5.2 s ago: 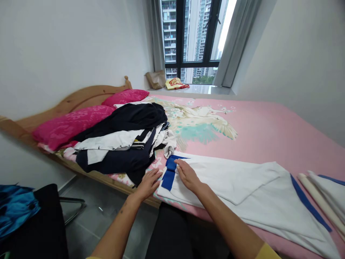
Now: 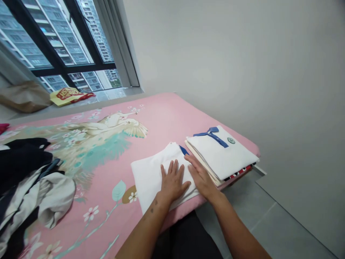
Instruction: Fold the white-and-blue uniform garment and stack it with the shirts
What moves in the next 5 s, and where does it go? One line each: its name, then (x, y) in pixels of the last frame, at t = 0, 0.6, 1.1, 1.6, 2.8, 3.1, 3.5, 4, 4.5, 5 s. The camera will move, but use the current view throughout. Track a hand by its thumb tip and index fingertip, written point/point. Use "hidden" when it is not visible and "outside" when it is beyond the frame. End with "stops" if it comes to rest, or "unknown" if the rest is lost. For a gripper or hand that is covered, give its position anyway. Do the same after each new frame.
white polo shirt with blue collar and hem: (163, 176) (164, 178) (168, 180) (163, 186) (129, 192) (135, 215) (128, 224) (133, 217) (135, 215) (131, 219)
left hand: (188, 181)/(182, 164) (168, 208)/(163, 189) (150, 216)/(139, 201) (147, 221)/(141, 222) (98, 241)/(112, 222) outside (103, 233)/(108, 213) (109, 246)/(101, 232) (97, 197)/(100, 202) (111, 216)/(103, 203)
right hand: (190, 165)/(185, 157) (165, 159)/(165, 151) (132, 185)/(131, 173) (143, 174)/(135, 167) (166, 189)/(158, 189) (178, 217)/(168, 216) (143, 203)/(140, 191) (146, 200)/(149, 186) outside (140, 243)/(135, 225)

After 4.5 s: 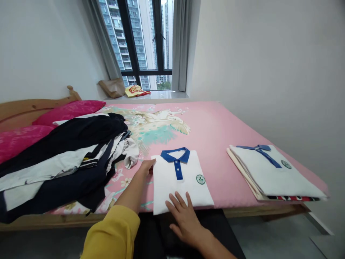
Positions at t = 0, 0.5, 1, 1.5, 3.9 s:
white polo shirt with blue collar and hem: (181, 181) (180, 181) (180, 181) (180, 181) (273, 161)
left hand: (156, 159)/(156, 164) (166, 174)/(161, 164) (162, 201)/(154, 190) (161, 196)/(156, 196) (270, 166)/(263, 169)
right hand: (170, 227)/(165, 202) (190, 196)/(185, 185) (211, 199)/(214, 188) (206, 190)/(208, 191) (308, 165)/(302, 166)

